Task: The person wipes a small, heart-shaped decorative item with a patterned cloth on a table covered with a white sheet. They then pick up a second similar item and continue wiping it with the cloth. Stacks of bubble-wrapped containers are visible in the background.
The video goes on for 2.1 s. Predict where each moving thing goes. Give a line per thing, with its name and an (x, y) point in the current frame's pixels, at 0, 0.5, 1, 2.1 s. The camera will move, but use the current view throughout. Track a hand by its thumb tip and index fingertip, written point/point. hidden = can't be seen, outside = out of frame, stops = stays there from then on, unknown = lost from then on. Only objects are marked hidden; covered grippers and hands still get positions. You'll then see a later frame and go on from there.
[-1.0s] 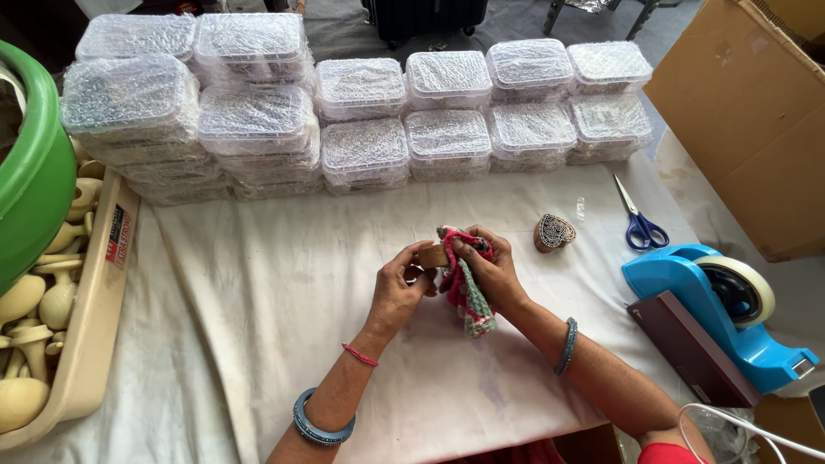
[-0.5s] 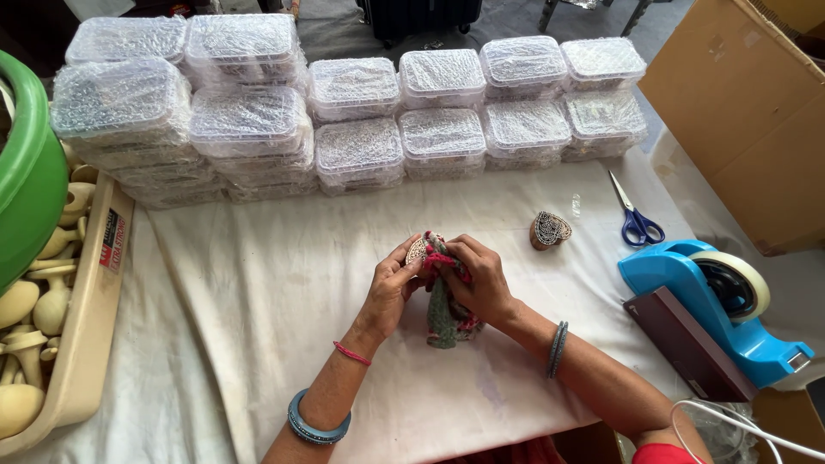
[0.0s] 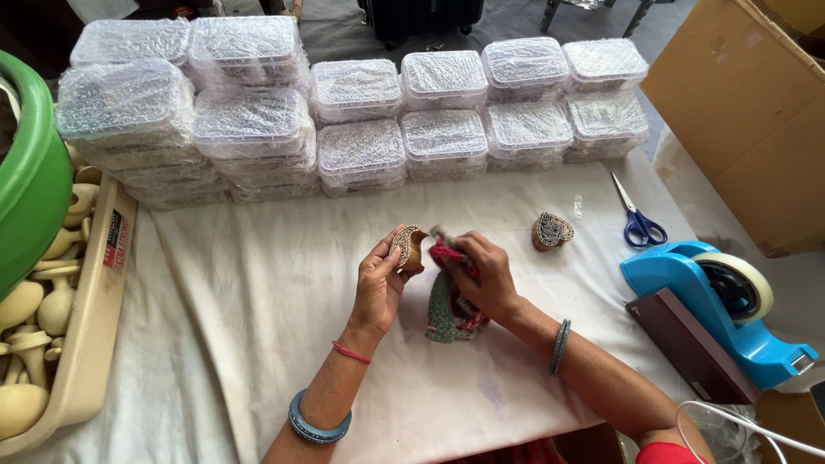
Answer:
left hand: (397, 246)/(405, 225) (414, 253)/(406, 223) (440, 270)/(413, 234) (434, 267)/(415, 223)
right hand: (448, 261)/(448, 244) (443, 271)/(435, 248) (451, 250)/(451, 229) (452, 278)/(433, 261)

